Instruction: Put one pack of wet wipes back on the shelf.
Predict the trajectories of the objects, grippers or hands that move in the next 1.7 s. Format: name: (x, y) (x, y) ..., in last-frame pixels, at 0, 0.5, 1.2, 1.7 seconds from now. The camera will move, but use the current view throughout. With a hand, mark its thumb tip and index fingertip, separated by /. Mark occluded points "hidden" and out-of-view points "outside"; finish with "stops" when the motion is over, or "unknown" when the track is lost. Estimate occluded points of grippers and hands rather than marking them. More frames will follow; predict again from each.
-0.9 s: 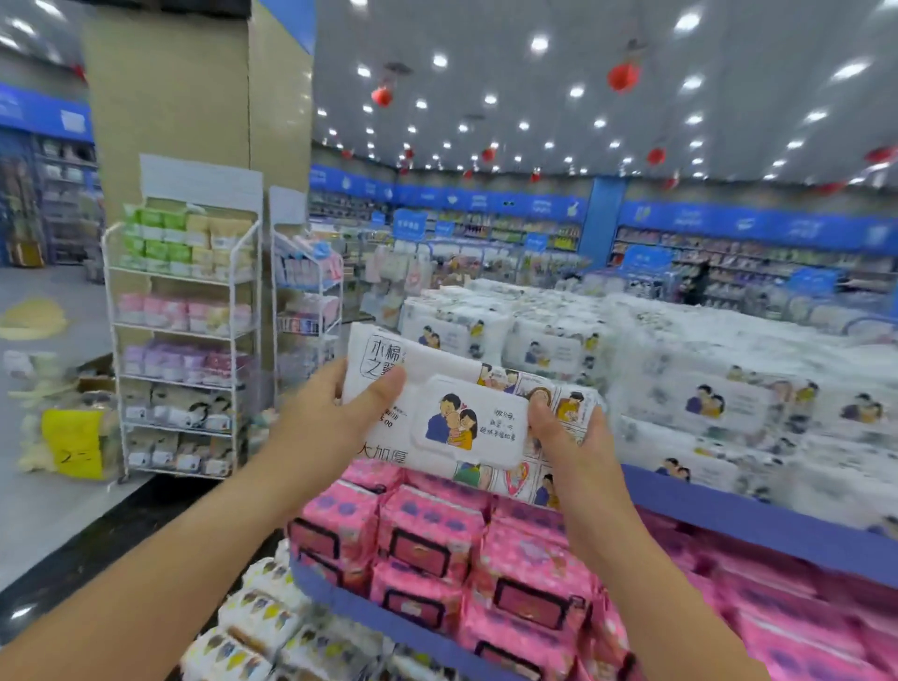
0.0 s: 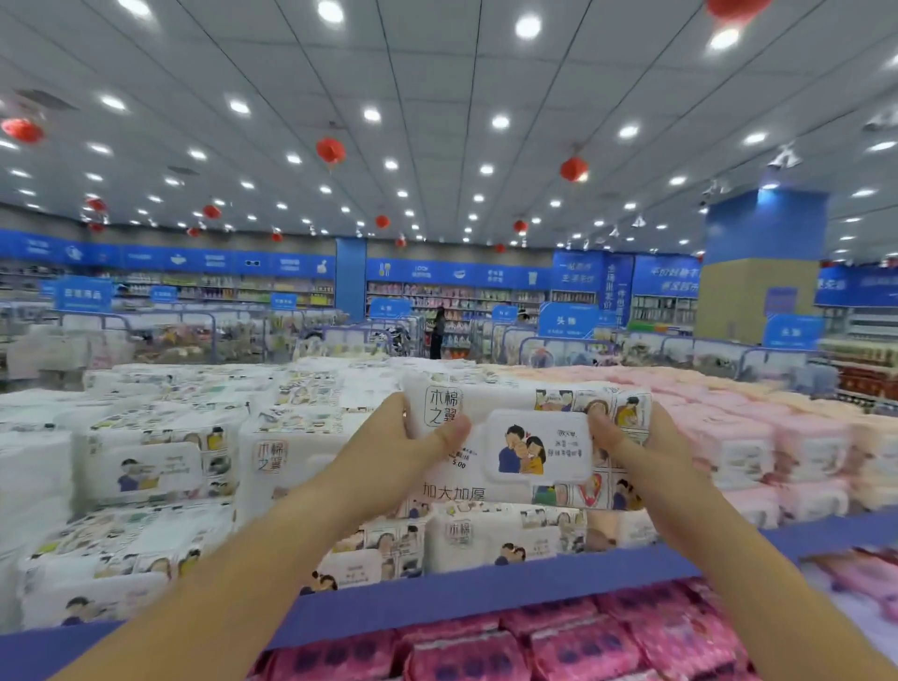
white wet wipes pack with cartoon family print: (525, 444) (536, 430) (522, 459) (543, 463)
left hand: (472, 416)/(448, 412) (512, 419)/(459, 399) (500, 453)/(452, 410) (530, 450)/(477, 415)
right hand: (591, 411)/(597, 404) (579, 408)/(572, 373) (560, 437)/(551, 402) (580, 441)/(575, 419)

